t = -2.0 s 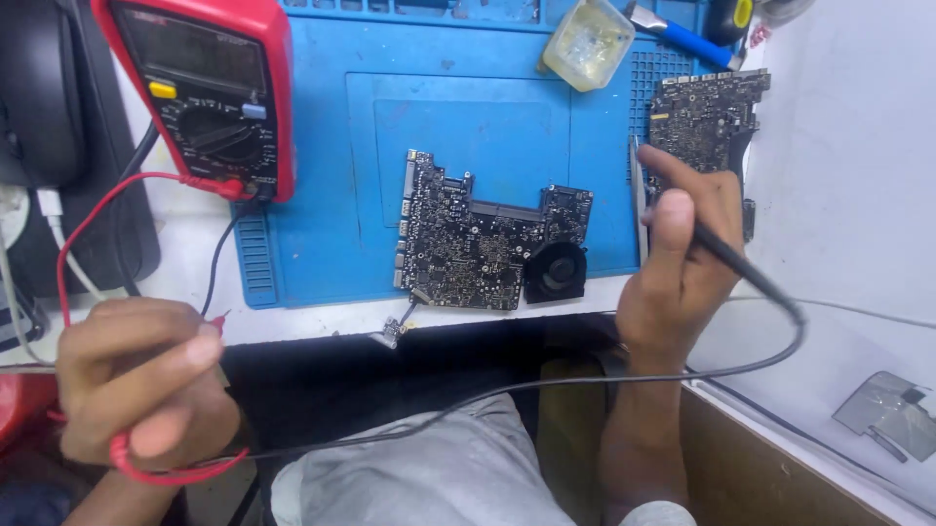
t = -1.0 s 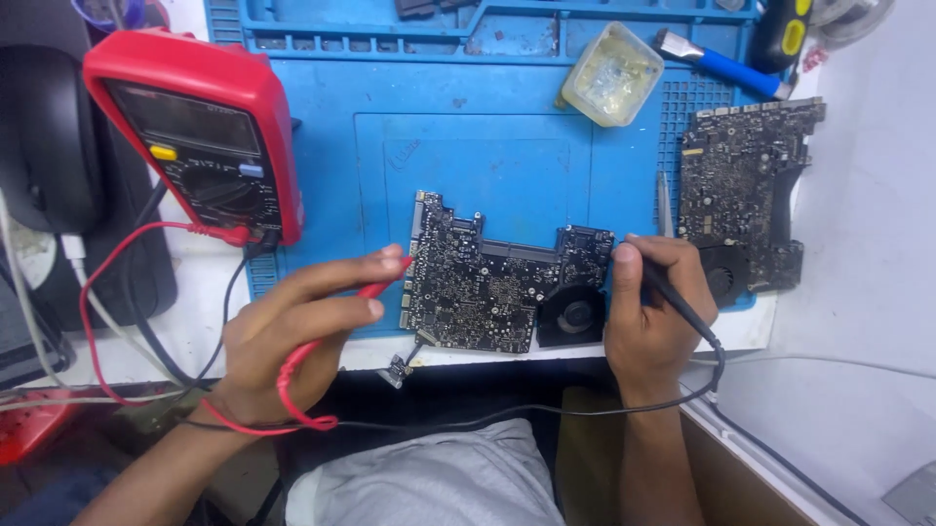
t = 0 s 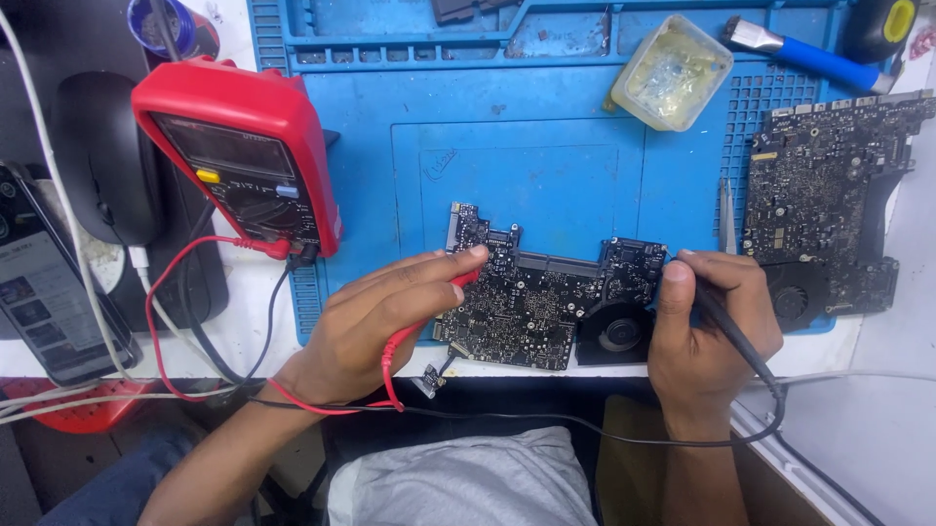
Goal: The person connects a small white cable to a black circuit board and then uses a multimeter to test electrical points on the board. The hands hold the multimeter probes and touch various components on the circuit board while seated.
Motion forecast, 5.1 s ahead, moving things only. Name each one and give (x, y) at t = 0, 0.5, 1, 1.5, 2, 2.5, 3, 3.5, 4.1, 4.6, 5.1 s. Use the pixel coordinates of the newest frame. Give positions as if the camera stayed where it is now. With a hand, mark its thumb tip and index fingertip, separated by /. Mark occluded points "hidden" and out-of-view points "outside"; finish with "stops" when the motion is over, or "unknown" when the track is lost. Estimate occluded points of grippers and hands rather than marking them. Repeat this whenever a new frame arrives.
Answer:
red multimeter probe: (443, 294) (450, 296) (447, 296) (442, 290) (450, 247) (455, 257) (455, 266) (452, 267) (453, 271) stops
left hand: (438, 295)/(461, 293) (440, 302)/(463, 301) (442, 304)/(465, 300) (442, 290)/(462, 289) (451, 256)/(472, 230) (456, 258)/(481, 241) (465, 260)/(485, 248) (457, 258)/(483, 247) (462, 266)/(484, 252) (460, 267)/(486, 253) (465, 274)/(489, 256)

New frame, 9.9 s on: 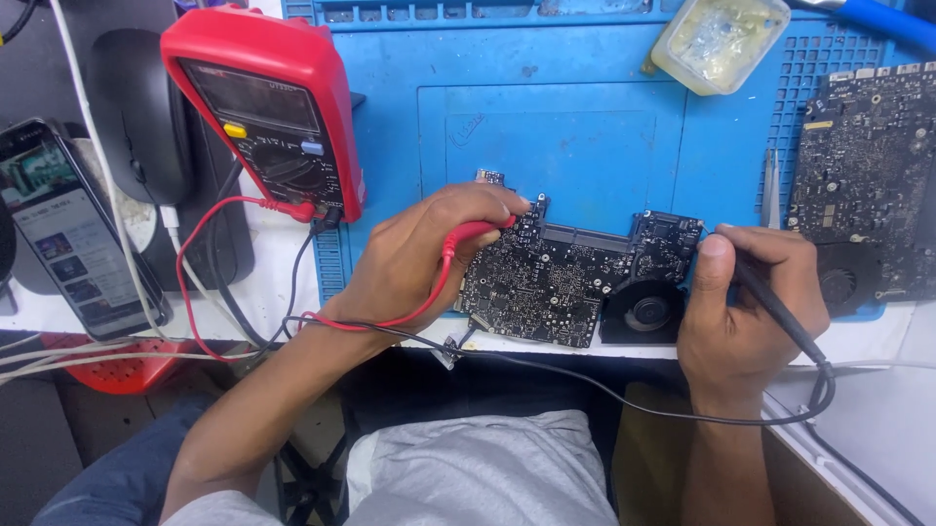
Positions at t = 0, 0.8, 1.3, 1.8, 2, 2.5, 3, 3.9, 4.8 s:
black multimeter probe: (771, 302) (771, 303) (771, 302) (771, 303) (770, 302) (771, 301) (791, 287) (775, 286) (772, 284)
right hand: (721, 239)/(728, 238) (721, 239)/(729, 238) (722, 237)/(728, 236) (722, 238)/(728, 236) (720, 237)/(729, 237) (722, 238)/(731, 235) (727, 231)/(734, 231) (707, 237)/(721, 227) (698, 234)/(721, 221)

